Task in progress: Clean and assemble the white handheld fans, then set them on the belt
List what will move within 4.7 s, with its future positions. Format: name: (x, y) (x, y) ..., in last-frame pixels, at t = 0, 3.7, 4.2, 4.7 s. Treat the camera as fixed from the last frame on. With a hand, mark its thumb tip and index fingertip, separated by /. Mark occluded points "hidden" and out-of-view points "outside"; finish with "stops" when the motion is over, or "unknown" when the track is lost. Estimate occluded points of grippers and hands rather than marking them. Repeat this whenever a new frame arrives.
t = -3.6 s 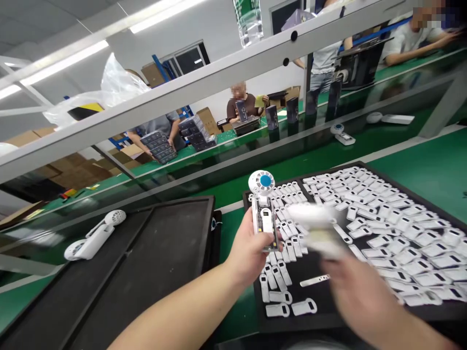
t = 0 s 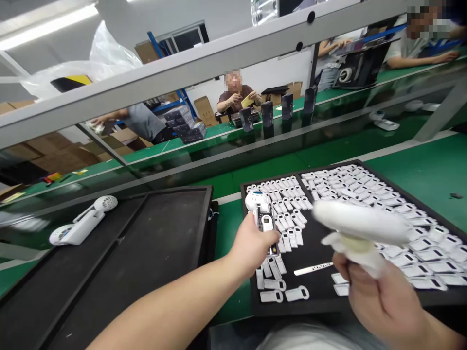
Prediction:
white padded mallet: (360, 243) (336, 211) stops
white handheld fan: (263, 220) (256, 174) stops
white handheld fan: (89, 221) hidden (271, 202) (277, 208)

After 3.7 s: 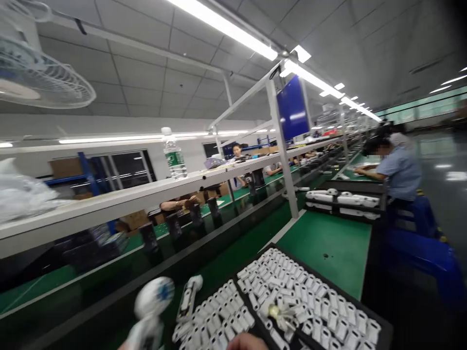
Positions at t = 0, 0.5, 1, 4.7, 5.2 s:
white padded mallet: (281, 315) (281, 315) (281, 315) (291, 328) outside

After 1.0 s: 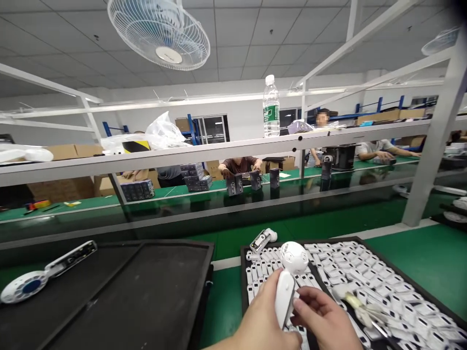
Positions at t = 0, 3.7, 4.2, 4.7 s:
white padded mallet: (355, 302) (363, 313) (347, 322) hidden
white handheld fan: (288, 282) (269, 269) (280, 272) (278, 269)
left hand: (294, 340)/(282, 269) (284, 288)/(283, 276) (301, 308)/(287, 288) (295, 307)/(281, 280)
right hand: (294, 294)/(295, 294) outside outside unknown

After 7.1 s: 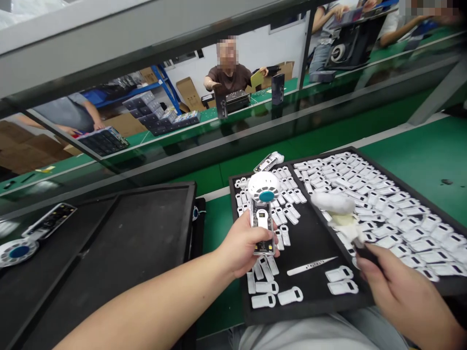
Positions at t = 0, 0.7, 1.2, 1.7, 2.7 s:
white padded mallet: hidden (310, 231) (293, 227) (304, 251) (340, 209)
white handheld fan: (263, 211) (263, 216) (261, 217) (260, 208) (250, 207)
left hand: (275, 237)/(268, 222) (282, 250)/(268, 220) (282, 249)/(269, 220) (253, 209)/(264, 213) (254, 200)/(262, 207)

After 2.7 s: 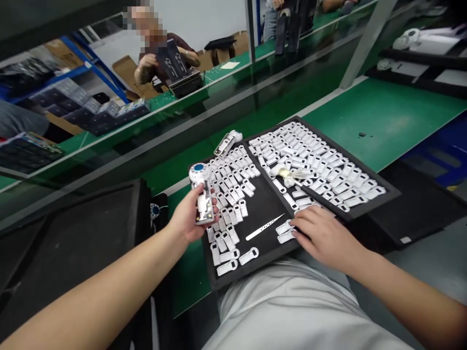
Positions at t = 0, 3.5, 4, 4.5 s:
white handheld fan: (201, 193) (71, 203) stops
white handheld fan: hidden hidden (112, 197) (204, 208)

